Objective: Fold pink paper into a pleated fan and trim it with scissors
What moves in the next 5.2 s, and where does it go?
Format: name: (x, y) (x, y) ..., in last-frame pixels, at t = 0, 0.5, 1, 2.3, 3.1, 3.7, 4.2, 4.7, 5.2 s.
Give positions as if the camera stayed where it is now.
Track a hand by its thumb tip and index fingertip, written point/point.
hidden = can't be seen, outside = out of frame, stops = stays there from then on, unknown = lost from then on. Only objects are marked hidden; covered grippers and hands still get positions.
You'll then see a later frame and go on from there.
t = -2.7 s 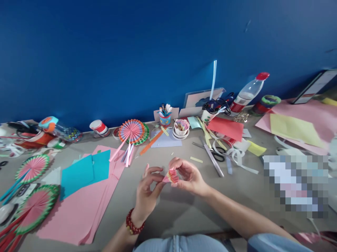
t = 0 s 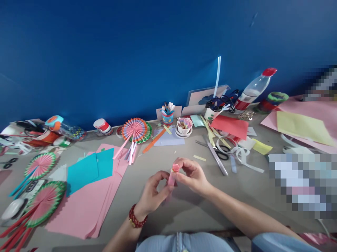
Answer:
pink pleated paper fan: (172, 179) (168, 196) (168, 198) (155, 176) (151, 176) (149, 175) (148, 176) (150, 175) (153, 174)
left hand: (172, 184)/(171, 183) (166, 190)/(166, 201) (166, 191)/(161, 204) (163, 176)/(163, 169) (151, 174)/(151, 172) (149, 173)/(149, 172) (148, 174)/(149, 173) (152, 174)/(152, 172) (153, 171)/(155, 169)
right hand: (174, 174)/(178, 175) (172, 186)/(168, 169) (174, 181)/(166, 170) (174, 173)/(171, 176) (178, 178)/(176, 176) (174, 178)/(171, 179) (175, 186)/(171, 187) (175, 174)/(173, 174) (175, 168)/(171, 167)

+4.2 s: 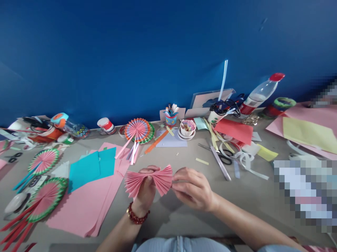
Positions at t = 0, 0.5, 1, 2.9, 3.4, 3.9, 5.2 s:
pink pleated paper fan: (151, 177) (153, 177) (155, 175) (155, 179) (155, 192) (153, 183) (156, 180)
pale lavender paper stick: (221, 163) (221, 163) (221, 163) (221, 163) (221, 163) (221, 163) (207, 153)
left hand: (150, 175)/(151, 174) (154, 175)/(154, 174) (156, 172)/(157, 171) (159, 175)/(161, 173) (160, 188)/(164, 187) (159, 178)/(160, 177) (162, 177)/(164, 174)
right hand: (178, 189)/(173, 190) (178, 176)/(176, 176) (177, 170)/(174, 170) (176, 183)/(171, 173) (220, 163)/(218, 162) (238, 161)/(233, 155) (212, 160)/(215, 163)

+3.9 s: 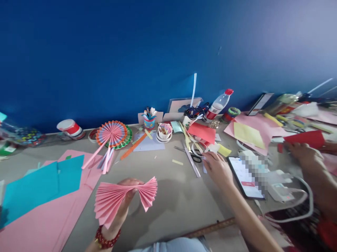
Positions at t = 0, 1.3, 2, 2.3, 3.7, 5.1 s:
pink pleated paper fan: (129, 192) (132, 188) (129, 195) (128, 199) (127, 188) (117, 193)
black-handled scissors: (193, 153) (193, 153) (187, 154) (188, 157) (127, 191) (140, 195)
pale lavender paper stick: (192, 162) (182, 155) (185, 165) stops
right hand: (205, 159)/(201, 154) (186, 160)/(188, 162) (198, 156)/(193, 153) (198, 157)/(196, 156) (149, 189)/(159, 178) (171, 192)/(170, 186)

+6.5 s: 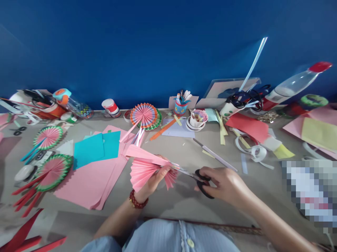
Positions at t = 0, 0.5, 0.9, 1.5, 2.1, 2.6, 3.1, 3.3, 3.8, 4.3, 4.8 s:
black-handled scissors: (194, 176) (194, 175) (191, 162) (192, 176) (192, 178) stops
right hand: (199, 185)/(202, 181) (196, 183)/(201, 180) (195, 171)/(199, 169) (198, 183)/(199, 177) (194, 187)/(199, 181) (195, 187)/(201, 182) (196, 186)/(202, 182) (196, 187)/(202, 182) (197, 185)/(204, 184) (194, 188)/(203, 184) (193, 190)/(203, 184)

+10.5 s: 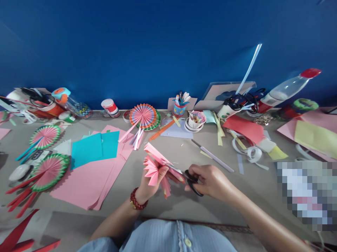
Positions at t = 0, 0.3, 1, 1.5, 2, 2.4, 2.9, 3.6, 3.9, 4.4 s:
pink pleated paper fan: hidden (161, 167) (155, 163) (154, 163) (165, 172) (167, 170) (154, 160) (159, 164) (158, 166) (156, 167)
black-handled scissors: (185, 176) (183, 176) (183, 176) (195, 190) (183, 144) (183, 147) (197, 184) (196, 185) (193, 183) (192, 184)
right hand: (186, 186)/(195, 181) (183, 186)/(194, 181) (182, 185)/(194, 181) (198, 200)/(205, 191) (170, 161)/(176, 150) (172, 165)/(179, 154) (197, 196)/(207, 192) (198, 197)/(207, 192) (194, 196)/(203, 191) (197, 195)/(204, 192)

